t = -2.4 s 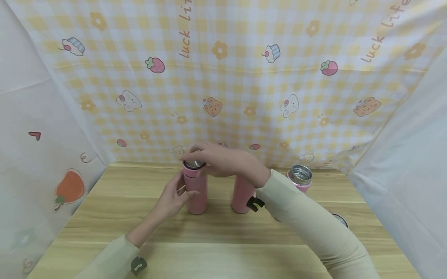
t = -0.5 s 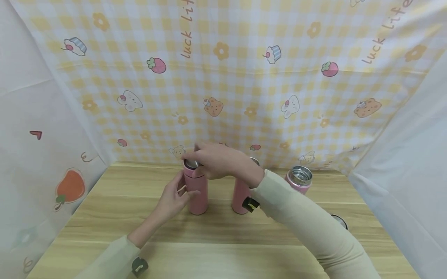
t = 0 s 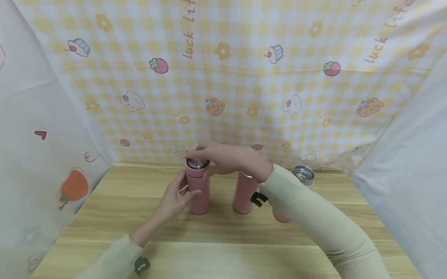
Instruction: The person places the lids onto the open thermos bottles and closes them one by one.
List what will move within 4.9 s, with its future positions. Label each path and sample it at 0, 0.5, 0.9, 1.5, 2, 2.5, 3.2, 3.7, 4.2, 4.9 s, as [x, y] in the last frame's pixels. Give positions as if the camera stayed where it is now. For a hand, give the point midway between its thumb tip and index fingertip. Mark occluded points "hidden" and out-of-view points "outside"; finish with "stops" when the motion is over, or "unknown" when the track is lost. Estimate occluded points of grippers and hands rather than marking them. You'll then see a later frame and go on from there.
left hand: [195, 180] [195, 179] [195, 179] [195, 179] [196, 180] [196, 179] [188, 187] [181, 199] [205, 203] [233, 194]
right hand: [190, 169] [191, 168] [191, 167] [190, 168] [190, 168] [194, 165] [199, 159] [258, 146] [304, 151] [327, 188]

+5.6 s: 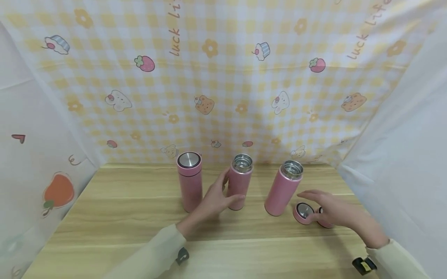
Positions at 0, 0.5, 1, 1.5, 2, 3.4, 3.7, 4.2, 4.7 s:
pink thermos lid with steel top: [304, 212] [304, 213] [304, 217] [302, 226] [282, 226] [254, 160] [252, 154] [246, 152] [243, 156]
right hand: [301, 210] [298, 217] [298, 219] [297, 229] [277, 228] [248, 161] [245, 154] [240, 154] [236, 158]

